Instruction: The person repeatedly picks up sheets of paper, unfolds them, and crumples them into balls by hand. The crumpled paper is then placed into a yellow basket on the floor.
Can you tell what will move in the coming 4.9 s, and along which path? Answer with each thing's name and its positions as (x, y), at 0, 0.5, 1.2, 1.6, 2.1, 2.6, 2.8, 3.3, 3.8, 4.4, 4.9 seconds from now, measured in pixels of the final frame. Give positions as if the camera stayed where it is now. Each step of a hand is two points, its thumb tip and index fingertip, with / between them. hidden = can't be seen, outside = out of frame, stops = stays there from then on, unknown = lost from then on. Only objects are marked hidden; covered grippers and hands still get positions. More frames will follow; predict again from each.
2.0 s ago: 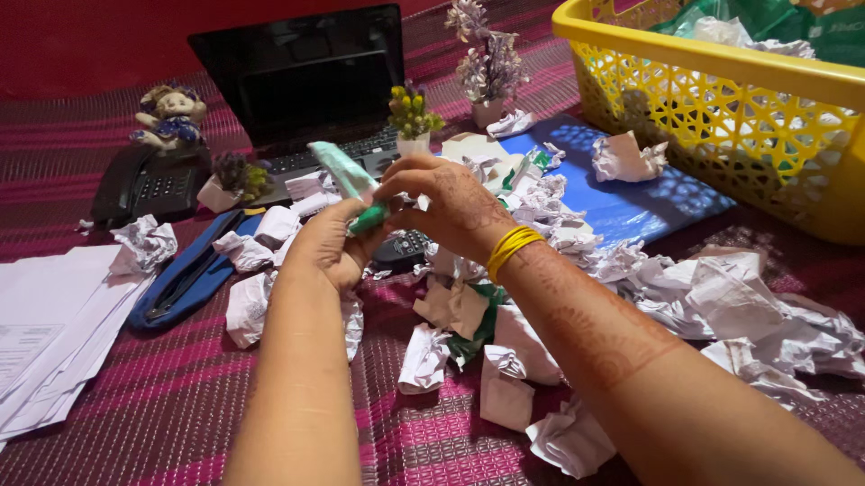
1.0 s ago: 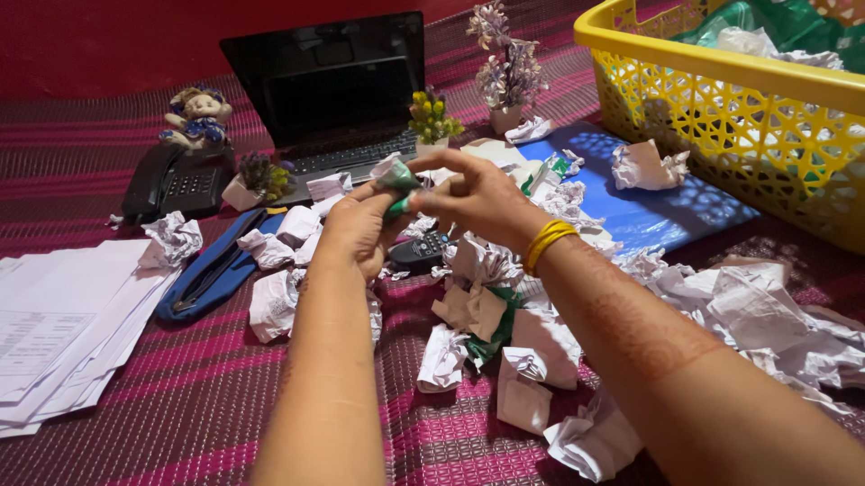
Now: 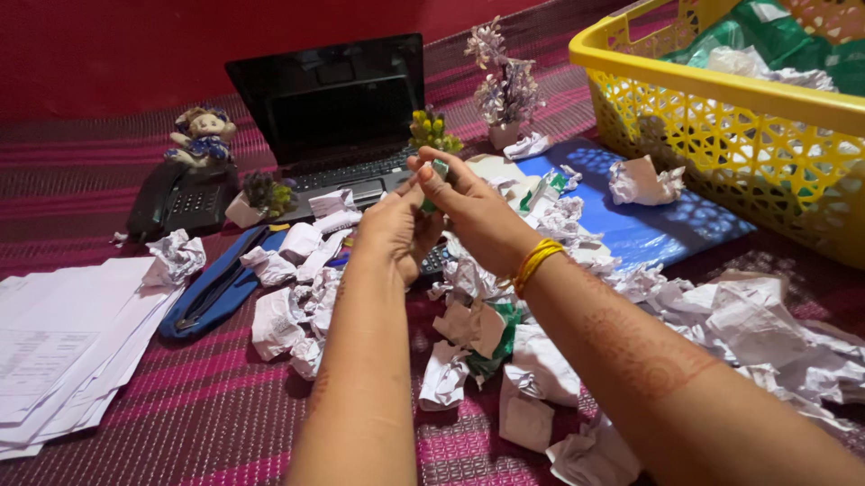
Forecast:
green and white paper wrapper: (434, 184) (491, 173) (517, 171) (534, 169) (538, 149) (625, 69) hidden hidden hidden hidden hidden
crumpled plain white paper sheet: hidden hidden hidden hidden hidden hidden hidden hidden (444, 186) (431, 210) (445, 190)
left hand: (425, 175)/(430, 174) (436, 190)/(449, 200) (440, 219)/(449, 218) (480, 263)/(459, 243) (433, 213)/(429, 201) (421, 188)/(411, 159) (430, 198)/(414, 166) (436, 202)/(414, 175) (431, 179)/(412, 160) (421, 193)/(424, 193) (453, 200)/(439, 169)
right hand: (432, 174)/(420, 159) (476, 159)/(473, 160) (503, 135)/(501, 191) (511, 150)/(518, 181) (520, 164)/(534, 138) (610, 76)/(609, 45) (676, 11)/outside (708, 51)/(694, 27) (451, 155)/(441, 174) (434, 183)/(438, 194) (459, 189)/(454, 186)

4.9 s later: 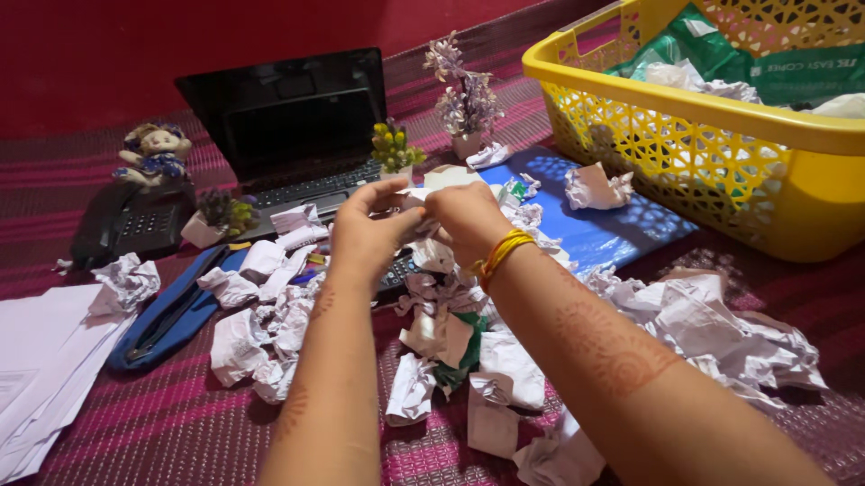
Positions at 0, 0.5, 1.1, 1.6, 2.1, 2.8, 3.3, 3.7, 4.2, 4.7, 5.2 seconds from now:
crumpled plain white paper sheet: (414, 203) (368, 208) (377, 228) (392, 207) (396, 226) (382, 225) (390, 221) (384, 221) (391, 214) (396, 206) (400, 209)
left hand: (421, 213)/(407, 183) (354, 194)/(345, 203) (364, 232)/(358, 202) (384, 214)/(370, 214) (387, 210)/(375, 242) (327, 190)/(364, 211) (353, 222)/(350, 238) (316, 231)/(333, 226) (338, 193)/(343, 231) (319, 225)/(300, 237) (308, 230)/(321, 226)
right hand: (428, 202)/(422, 198) (376, 203)/(382, 198) (396, 191)/(391, 194) (397, 204)/(390, 202) (406, 200)/(394, 204) (419, 198)/(414, 195) (441, 188)/(434, 185) (448, 187)/(444, 182) (448, 184)/(441, 184) (464, 168)/(457, 162) (479, 174)/(473, 167)

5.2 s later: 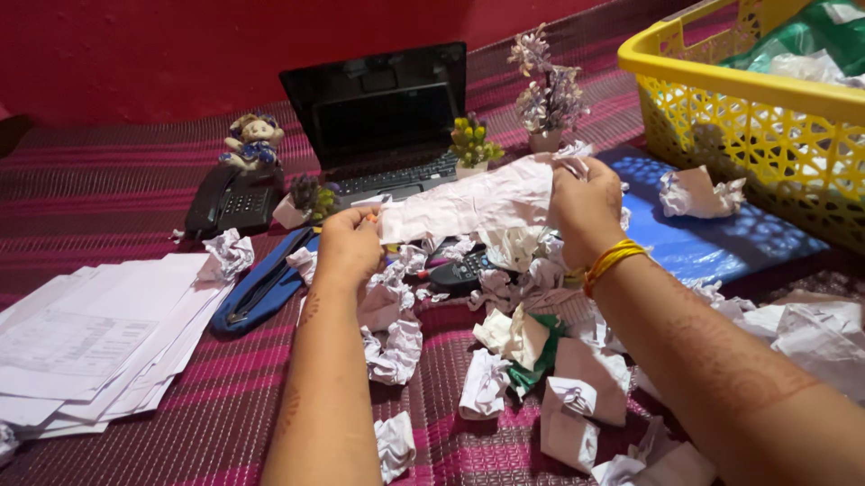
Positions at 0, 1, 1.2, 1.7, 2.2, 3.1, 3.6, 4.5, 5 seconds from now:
crumpled plain white paper sheet: (470, 201) (421, 230) (425, 238) (425, 247) (444, 245) (486, 217) (474, 211) (462, 231) (460, 209)
left hand: (379, 216)/(391, 214) (380, 180)/(389, 186) (378, 186)/(380, 200) (353, 192)/(357, 209) (381, 197)/(396, 199) (461, 189)/(461, 197) (443, 202)/(446, 205) (414, 222)/(407, 195) (393, 160)/(386, 149)
right hand: (557, 168)/(551, 161) (443, 277)/(441, 222) (454, 290)/(450, 254) (458, 258)/(465, 246) (454, 259)/(464, 263) (483, 183)/(468, 190) (485, 185)/(480, 192) (503, 212)/(506, 194) (520, 150)/(527, 161)

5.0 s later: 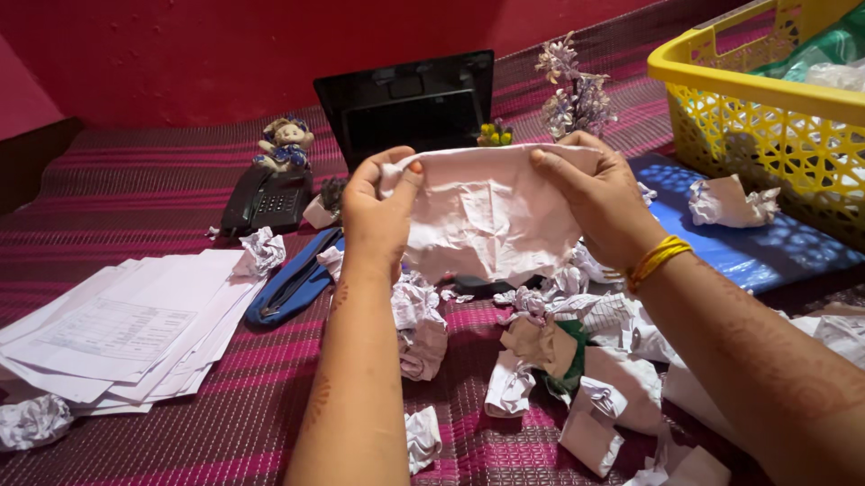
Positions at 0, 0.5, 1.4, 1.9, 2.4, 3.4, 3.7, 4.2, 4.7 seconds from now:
crumpled plain white paper sheet: (484, 213) (473, 230) (497, 253) (500, 258) (491, 235) (472, 220) (481, 176) (462, 195) (462, 179)
left hand: (419, 165)/(413, 155) (404, 203)/(384, 208) (481, 247)/(460, 221) (490, 265)/(493, 231) (452, 249)/(468, 216) (410, 208)/(406, 229) (419, 210)/(450, 239) (438, 202)/(457, 214) (473, 212)/(479, 207)
right hand: (543, 157)/(550, 168) (526, 213)/(514, 204) (549, 234)/(536, 231) (503, 272)/(500, 229) (526, 230)/(510, 211) (526, 210)/(545, 213) (513, 182)/(510, 174) (480, 236)/(452, 229) (479, 217)/(491, 190)

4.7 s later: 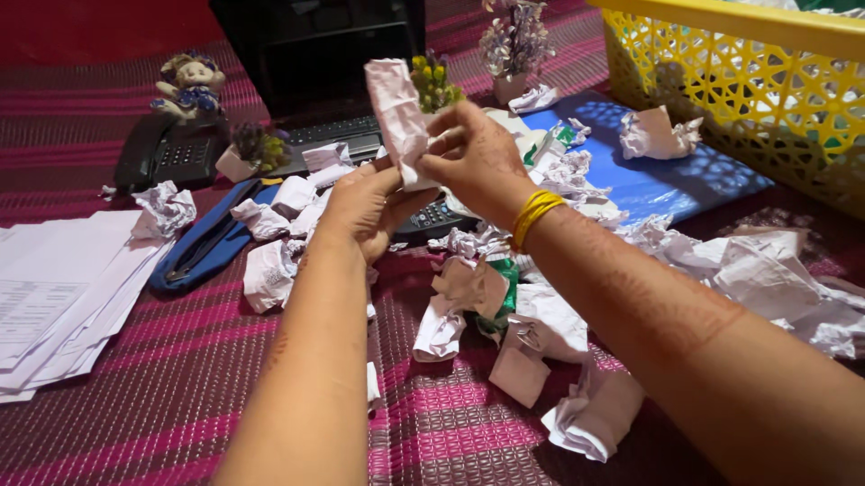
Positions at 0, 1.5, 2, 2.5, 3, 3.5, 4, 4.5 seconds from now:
crumpled plain white paper sheet: (400, 121) (429, 145) (428, 155) (436, 162) (454, 146) (503, 142) (541, 106) hidden
left hand: (413, 158)/(420, 153) (412, 145)/(429, 143) (406, 135)/(429, 149) (428, 152)/(437, 145) (441, 139)/(401, 128) (449, 162)/(448, 208) (478, 198)/(469, 196) (515, 220)/(469, 188)
right hand: (419, 164)/(432, 133) (433, 154)/(439, 127) (432, 154)/(435, 138) (434, 152)/(444, 147) (459, 131)/(442, 126) (508, 142)/(494, 144) (537, 127)/(533, 112) outside

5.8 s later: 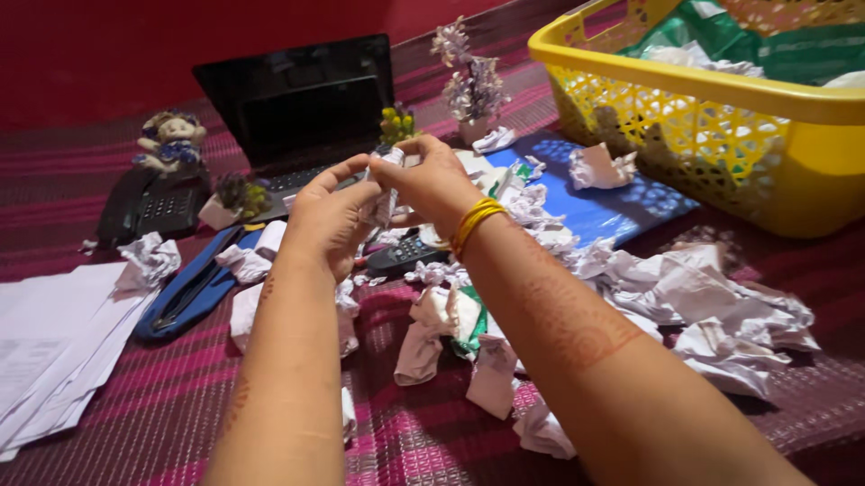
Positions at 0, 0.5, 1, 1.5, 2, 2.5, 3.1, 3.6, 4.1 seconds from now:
crumpled printed white paper: (384, 186) (381, 191) (381, 189) (374, 189) (365, 177) (374, 206) (374, 203) (337, 190) (343, 198)
left hand: (377, 190)/(370, 162) (379, 200)/(371, 179) (361, 174)/(367, 172) (350, 160)/(355, 183) (335, 169)/(338, 183) (368, 198)/(362, 196) (351, 190)/(356, 186) (294, 186)/(300, 180) (321, 197)/(287, 178)
right hand: (373, 168)/(393, 149) (361, 167)/(380, 154) (379, 146)/(380, 143) (360, 186)/(357, 154) (392, 134)/(368, 153) (384, 192)/(363, 164) (372, 181)/(381, 167) (371, 213)/(395, 197) (363, 196)/(355, 182)

